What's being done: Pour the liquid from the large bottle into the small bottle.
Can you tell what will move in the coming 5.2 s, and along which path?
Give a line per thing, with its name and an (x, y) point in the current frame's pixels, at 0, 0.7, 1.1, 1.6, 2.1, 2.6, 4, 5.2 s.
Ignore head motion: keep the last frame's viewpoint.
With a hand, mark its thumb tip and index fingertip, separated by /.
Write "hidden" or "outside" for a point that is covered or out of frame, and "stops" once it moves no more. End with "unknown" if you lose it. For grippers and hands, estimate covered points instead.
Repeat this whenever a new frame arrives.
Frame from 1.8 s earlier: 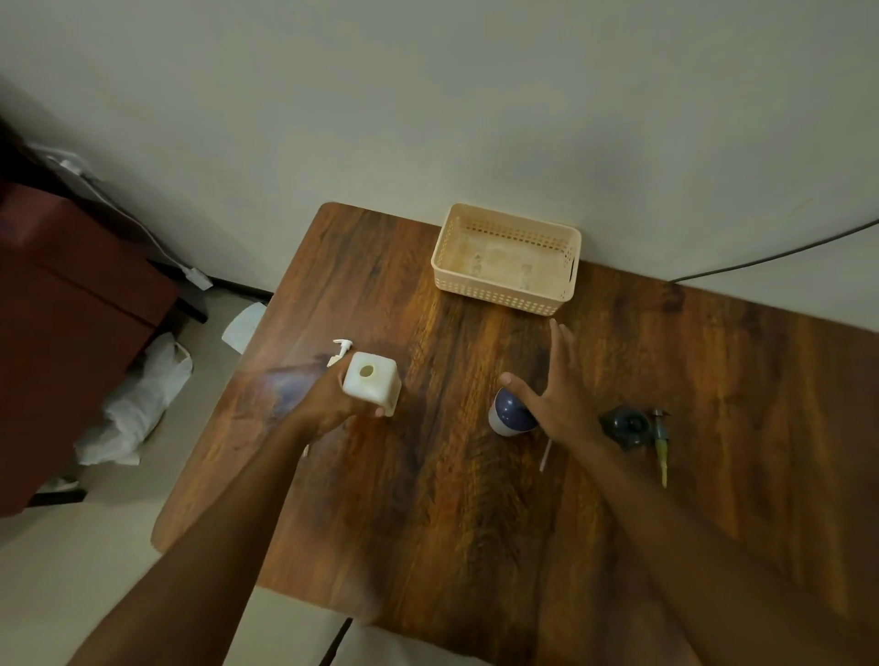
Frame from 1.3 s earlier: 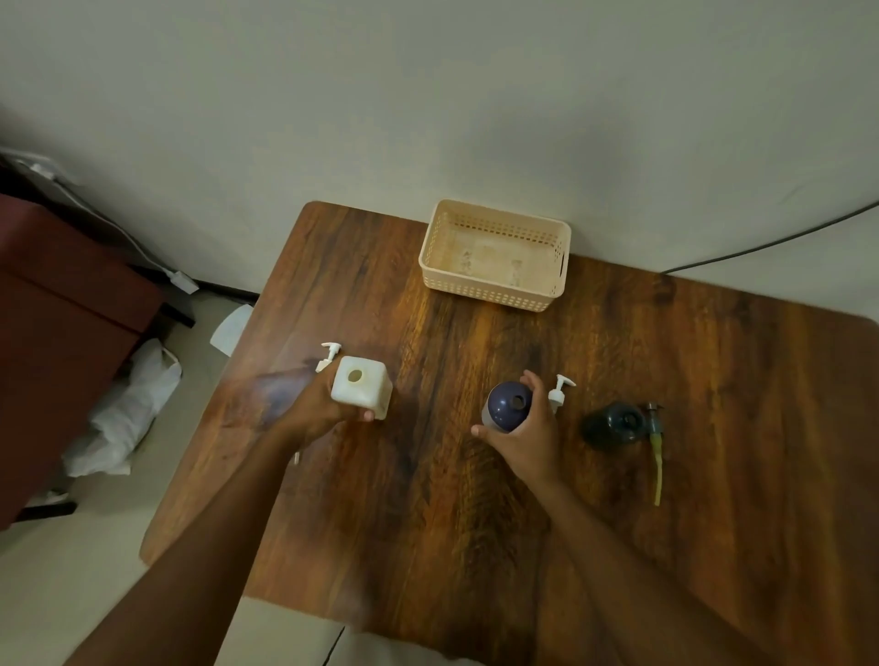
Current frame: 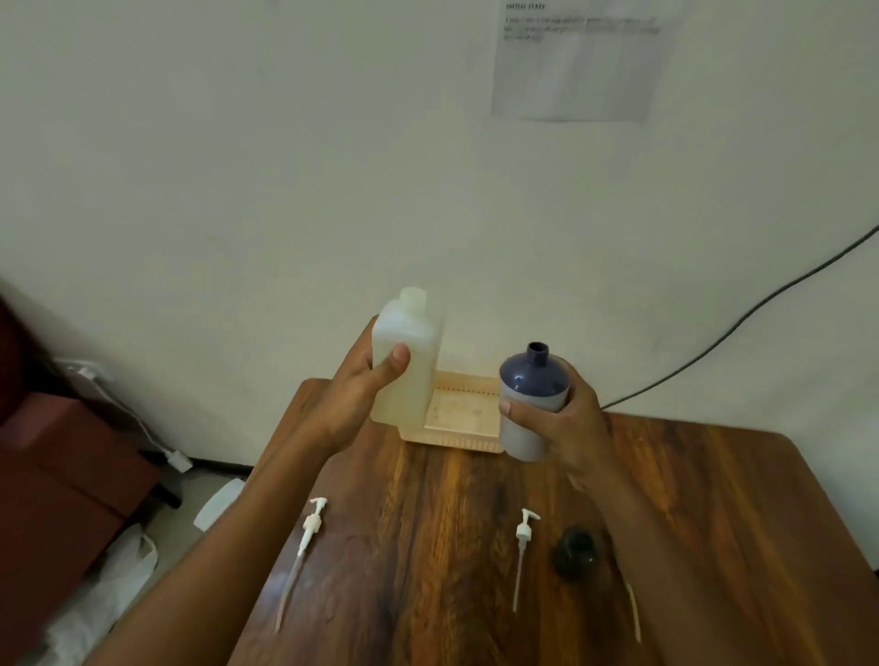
large translucent square bottle: (407, 361) (485, 267) (495, 252) (503, 249) (501, 228) (504, 205) (521, 180) (523, 165)
small white bottle with navy top: (530, 404) (637, 313) (657, 298) (670, 300) (660, 299) (660, 296) (671, 288) (687, 282)
left hand: (415, 342)/(415, 323) (506, 226)/(522, 194) (535, 210)/(536, 183) (547, 215)/(548, 178) (547, 205)/(561, 170) (554, 188)/(569, 137) (586, 163)/(597, 119) (585, 157)/(604, 110)
right hand: (496, 407)/(525, 359) (582, 309)/(617, 234) (598, 300)/(615, 224) (610, 303)/(625, 225) (592, 300)/(630, 229) (590, 293)/(636, 225) (600, 280)/(651, 212) (608, 274)/(661, 207)

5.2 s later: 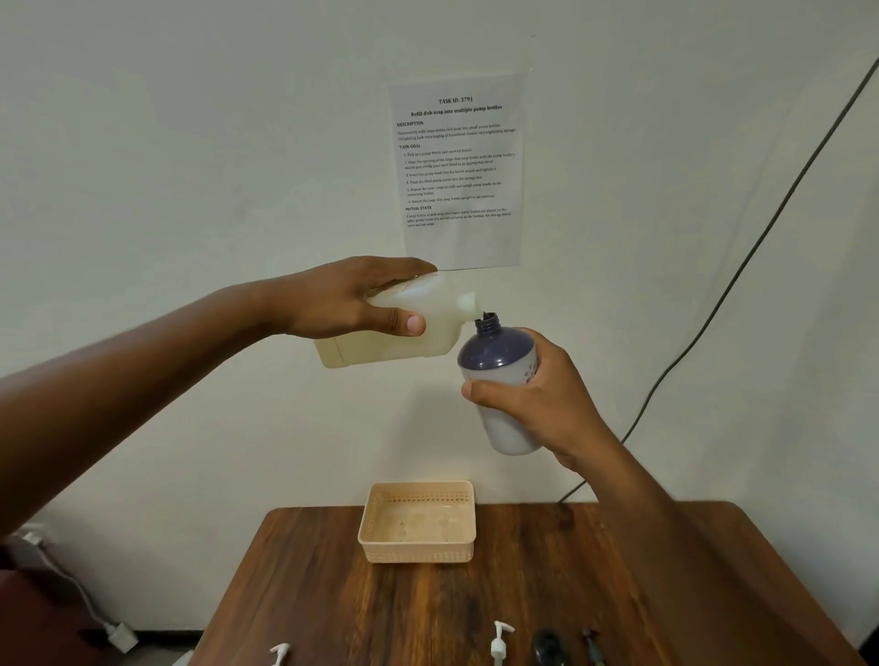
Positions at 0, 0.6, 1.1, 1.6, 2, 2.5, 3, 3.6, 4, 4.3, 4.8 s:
large translucent square bottle: (393, 324) (395, 322) (394, 318) (393, 316) (392, 312) (393, 312) (392, 310) stops
left hand: (425, 318)/(444, 285) (425, 315)/(445, 281) (429, 313)/(448, 279) (430, 308)/(451, 272) (429, 306)/(448, 270) (431, 305)/(451, 270) (430, 302)/(449, 268) stops

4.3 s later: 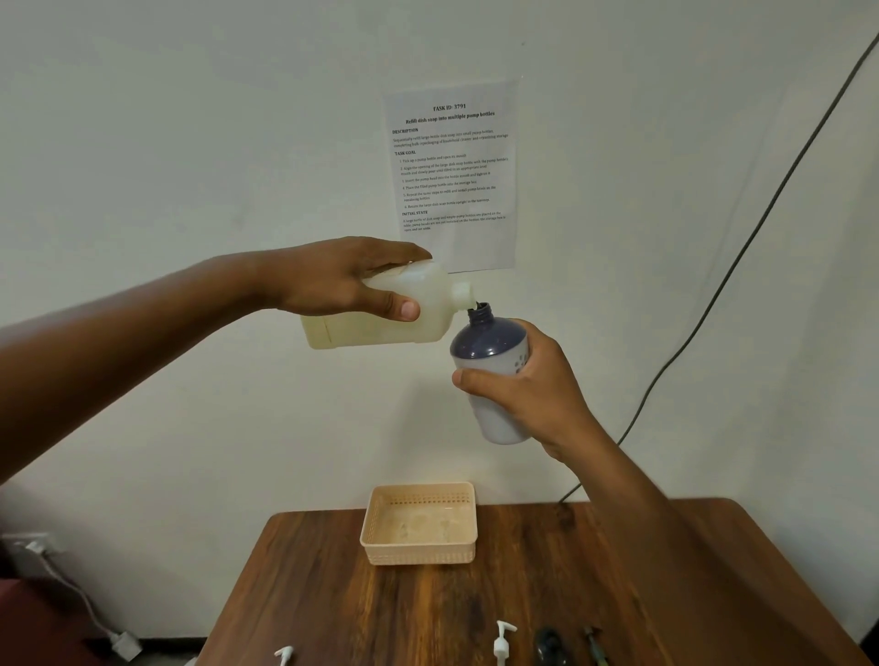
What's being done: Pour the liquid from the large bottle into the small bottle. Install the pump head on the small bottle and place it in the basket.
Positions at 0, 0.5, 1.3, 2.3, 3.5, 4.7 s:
large translucent square bottle: (383, 308) (384, 308) (379, 380) (327, 605) (329, 639) (329, 639)
small white bottle with navy top: (493, 376) (491, 374) (468, 374) (422, 491) (511, 506) (573, 523)
white pump head with tube: (501, 647) (501, 647) (501, 647) (501, 647) (501, 647) (474, 599)
left hand: (421, 302)/(440, 273) (421, 301)/(438, 275) (387, 360)/(399, 333) (323, 630)/(324, 585) (371, 632)/(349, 564) (487, 600)/(481, 591)
right hand: (454, 372)/(485, 327) (455, 369)/(483, 327) (431, 366)/(461, 329) (386, 498)/(424, 450) (480, 513)/(511, 468) (542, 531)/(570, 484)

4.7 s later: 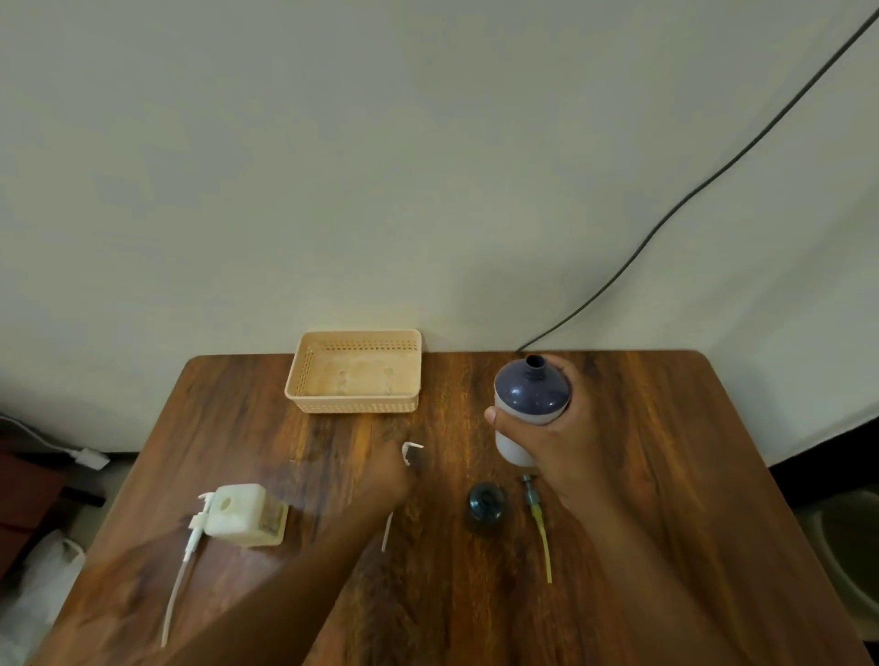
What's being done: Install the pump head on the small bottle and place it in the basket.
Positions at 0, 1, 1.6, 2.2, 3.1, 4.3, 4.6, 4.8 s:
small white bottle with navy top: (530, 409) (311, 211) (263, 202) (293, 194) (330, 175) (335, 159) (324, 146) (332, 151)
white pump head with tube: (408, 459) (58, 23) hidden hidden outside outside outside outside
left hand: (421, 461)/(417, 450) (136, 50)/outside unknown
right hand: (487, 417)/(535, 359) (222, 197)/(302, 97) (165, 190)/(242, 76) (190, 165)/(284, 56) (214, 132)/(321, 44) (218, 106)/outside (192, 80)/outside (203, 91)/outside

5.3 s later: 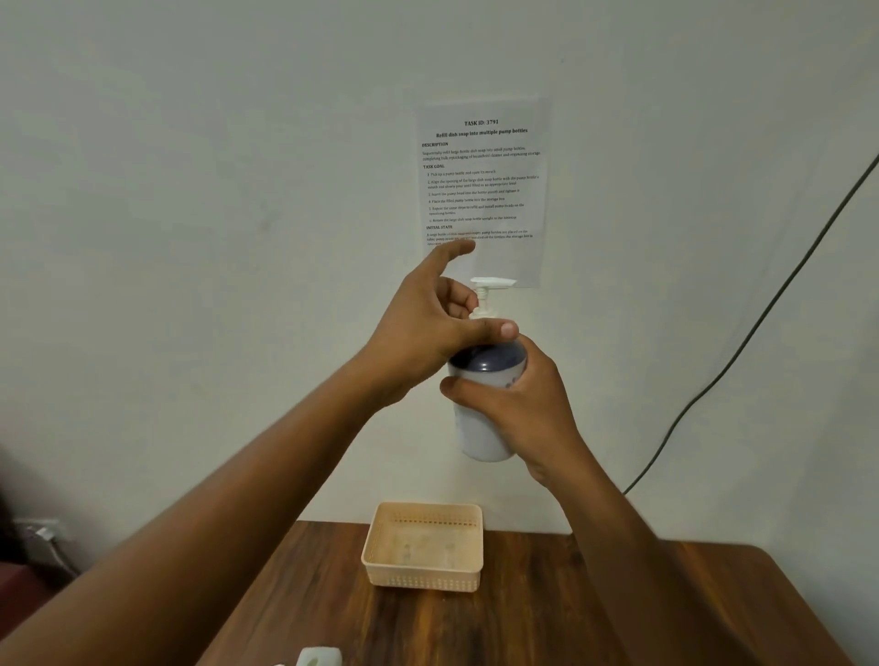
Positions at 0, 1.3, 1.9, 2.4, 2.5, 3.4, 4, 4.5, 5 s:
large translucent square bottle: (319, 658) (319, 658) (319, 658) (319, 658) (319, 658) (319, 658) (319, 658) (319, 658) outside
small white bottle with navy top: (486, 397) (486, 430) (440, 428) (419, 439) (412, 446) (392, 510) (389, 518) stops
white pump head with tube: (485, 305) (482, 332) (438, 351) (419, 394) (410, 403) (394, 490) (389, 499) stops
left hand: (513, 326)/(472, 240) (486, 359)/(480, 291) (459, 363)/(421, 313) (367, 407)/(360, 379) (365, 426)/(356, 397) (356, 512)/(345, 483) (352, 534)/(340, 506) (323, 611)/(304, 566) outside/(310, 662)
right hand: (444, 375)/(482, 334) (464, 420)/(452, 384) (411, 414)/(452, 377) (397, 448)/(418, 402) (390, 454)/(409, 411) (382, 524)/(396, 490) (376, 537)/(395, 497) (359, 588)/(390, 528) (370, 645)/(405, 569)

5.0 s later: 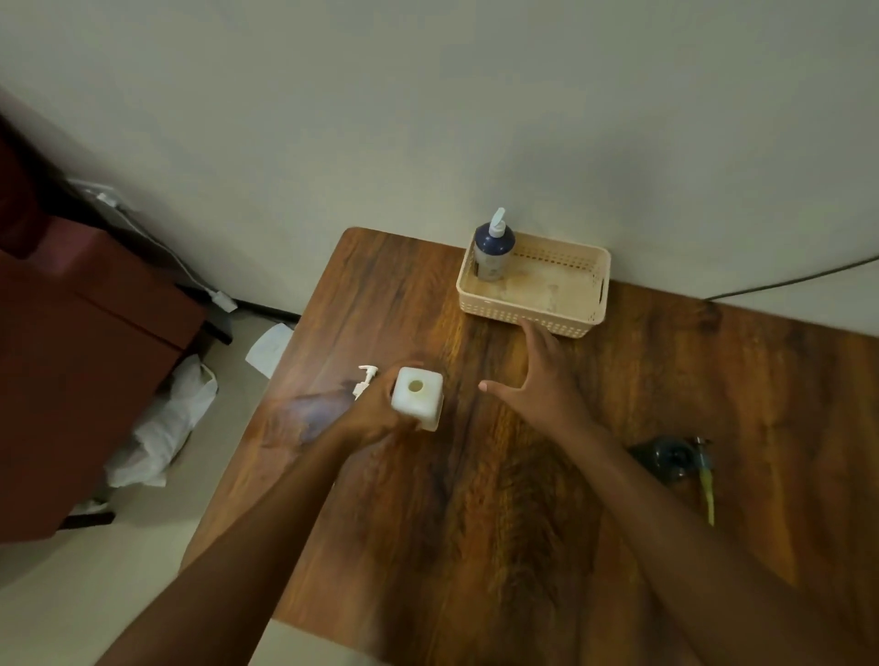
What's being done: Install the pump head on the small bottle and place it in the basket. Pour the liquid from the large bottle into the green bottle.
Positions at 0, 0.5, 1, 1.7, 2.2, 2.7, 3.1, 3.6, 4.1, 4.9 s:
large translucent square bottle: (418, 397) (472, 404) (560, 407) (606, 372) (783, 204) hidden hidden hidden hidden hidden
dark green bottle: (663, 459) (663, 459) (678, 466) (724, 414) outside hidden hidden hidden hidden hidden
left hand: (409, 427)/(409, 377) (469, 439)/(469, 388) (568, 439)/(558, 385) (630, 393)/(600, 321) outside/(809, 73) unknown
right hand: (479, 381)/(526, 314) (625, 405)/(680, 352) (640, 480)/(696, 436) (679, 413)/(734, 375) outside unknown

